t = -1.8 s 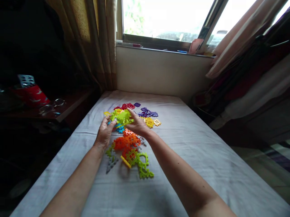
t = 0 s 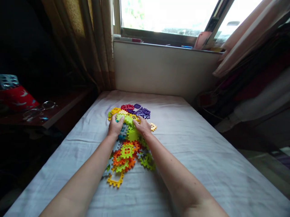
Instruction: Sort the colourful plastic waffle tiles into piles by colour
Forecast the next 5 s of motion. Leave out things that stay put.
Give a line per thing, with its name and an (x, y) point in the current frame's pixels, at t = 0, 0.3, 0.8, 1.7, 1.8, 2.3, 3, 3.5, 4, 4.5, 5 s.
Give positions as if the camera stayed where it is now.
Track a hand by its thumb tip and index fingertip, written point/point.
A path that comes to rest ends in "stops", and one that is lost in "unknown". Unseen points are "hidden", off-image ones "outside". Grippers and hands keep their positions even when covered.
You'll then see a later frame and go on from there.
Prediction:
bunch of mixed-colour waffle tiles: (127, 125) (127, 124) (129, 137) stops
lime green square frame tile: hidden hidden hidden (137, 162) (137, 164) (175, 144) (173, 147) stops
lime green square frame tile: hidden hidden hidden hidden hidden (144, 157) (144, 157) (144, 157) (144, 158) (180, 144) (182, 149)
yellow square frame tile: (116, 178) (116, 178) (114, 190) (114, 165) stops
left hand: (124, 117)/(119, 114) (123, 108)/(127, 112) (121, 164)/(115, 141) (97, 147)/(95, 140) (98, 148)/(96, 140) (99, 149)/(99, 141) (97, 148)/(96, 141) (99, 149)/(99, 142) (100, 149)/(100, 143) stops
right hand: (133, 120)/(136, 117) (128, 113)/(127, 112) (148, 146)/(151, 137) (136, 171)/(138, 155) (134, 172)/(135, 158) (173, 147)/(177, 142) (186, 144)/(188, 137) (196, 143)/(197, 138) (141, 168)/(145, 159) (177, 145)/(181, 141) (160, 153)/(160, 150)

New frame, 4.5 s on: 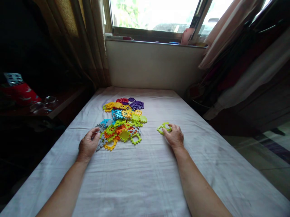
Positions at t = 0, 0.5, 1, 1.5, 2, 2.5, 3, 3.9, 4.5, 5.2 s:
lime green arch frame tile: (136, 139) (136, 139) (138, 138) (159, 129) stops
lime green solid square tile: (125, 135) (125, 135) (125, 135) (125, 135) (122, 138) (158, 126) (171, 129) (169, 129) (169, 129) hidden
lime green waffle tile: hidden hidden hidden hidden hidden hidden hidden (112, 138) (114, 139) (170, 129)
lime green window grid tile: (111, 130) (111, 130) (111, 130) (111, 130) (111, 130) (111, 130) (111, 130) (111, 130) (103, 130) (99, 131)
orange square frame tile: hidden hidden hidden hidden hidden hidden hidden hidden (98, 134) (90, 134)
left hand: (99, 133)/(99, 129) (99, 134)/(99, 129) (99, 134)/(99, 129) (99, 134)/(99, 129) (100, 134)/(101, 129) (102, 134)/(102, 129) (101, 134)/(101, 130) (106, 137)/(107, 130) (97, 136)/(100, 129) (103, 141)/(102, 140)
right hand: (164, 128)/(168, 125) (148, 134)/(149, 132) (139, 141)/(142, 136) (157, 131)/(159, 129) (124, 142)/(126, 133) (156, 128)/(159, 124) (169, 128)/(170, 127) (114, 142)/(117, 137) (115, 143)/(119, 139) (170, 132)/(173, 130)

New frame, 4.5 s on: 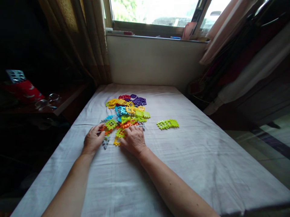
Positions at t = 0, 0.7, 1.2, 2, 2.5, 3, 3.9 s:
lime green waffle tile: (121, 133) (174, 123) (174, 124) (174, 124) (174, 124) hidden hidden
lime green triangle tile: hidden hidden (107, 135) (133, 140) (151, 125) (167, 127) (168, 128)
lime green window grid tile: (111, 124) (105, 126) (106, 127) (106, 127) (106, 127) (106, 127) (144, 129)
orange square frame tile: (105, 129) (98, 128) stops
left hand: (103, 131)/(104, 125) (109, 136)/(108, 135) (105, 140)/(101, 138) (128, 140)/(130, 136) (118, 134)/(116, 128) (105, 132)/(105, 133) (125, 137)/(126, 129)
right hand: (120, 138)/(125, 134) (173, 126)/(176, 124) (172, 128)/(176, 127) (136, 141)/(136, 138) (156, 130)/(154, 130) (173, 130)/(171, 130) (150, 130)/(148, 129)

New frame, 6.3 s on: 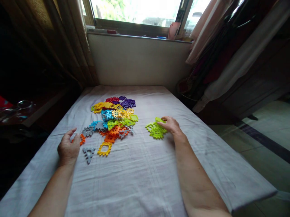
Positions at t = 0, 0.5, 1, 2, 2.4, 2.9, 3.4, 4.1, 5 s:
lime green waffle tile: (133, 118) (134, 118) (143, 114) (159, 125) hidden hidden hidden hidden hidden
lime green waffle tile: hidden hidden (129, 123) (128, 122) (137, 122) (157, 123) (158, 125) hidden hidden
lime green waffle tile: hidden hidden hidden hidden hidden (123, 123) (124, 123) (159, 124) (159, 126)
right hand: (159, 122)/(161, 119) (136, 121)/(135, 116) (145, 116)/(144, 117) (130, 126)/(131, 124) (136, 125)/(138, 121) (155, 125)/(157, 123) (127, 123)/(128, 122) (165, 121)/(163, 121) (121, 126)/(118, 123)

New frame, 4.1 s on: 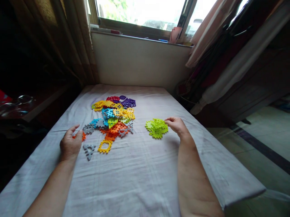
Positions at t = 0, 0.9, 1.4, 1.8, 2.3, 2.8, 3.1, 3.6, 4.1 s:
lime green waffle tile: hidden (121, 120) (121, 121) (159, 122) (162, 122) (165, 123) (165, 123) (165, 123) hidden
lime green square tile: hidden hidden hidden hidden hidden (126, 121) (126, 120) (131, 122) (154, 119)
right hand: (164, 121)/(163, 122) (122, 124)/(119, 121) (126, 123)/(124, 124) (163, 121)/(161, 119) (147, 126)/(146, 126) (134, 121)/(130, 119) (129, 119)/(128, 116) (130, 125)/(134, 124) (151, 121)/(154, 120)

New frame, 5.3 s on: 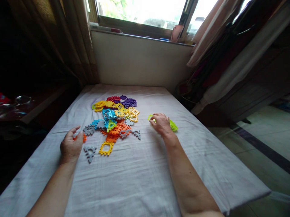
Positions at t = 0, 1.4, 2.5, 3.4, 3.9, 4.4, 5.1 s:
lime green frame tile: (152, 118) (158, 122) hidden hidden hidden hidden hidden
lime green waffle tile: hidden (131, 115) (164, 122) stops
lime green triangle tile: (111, 125) (111, 125) (111, 125) (141, 120) (157, 121) (156, 123) (156, 123)
left hand: (81, 132)/(78, 127) (81, 132)/(79, 128) (96, 134)/(97, 128) (137, 124)/(137, 122) (156, 122)/(157, 119) (102, 105)/(99, 103) (97, 106)/(96, 105)
right hand: (149, 120)/(149, 122) (130, 118)/(129, 117) (167, 122)/(166, 123) (178, 125)/(175, 123) (178, 125)/(174, 123) (175, 126)/(173, 125) (174, 126)/(172, 126)

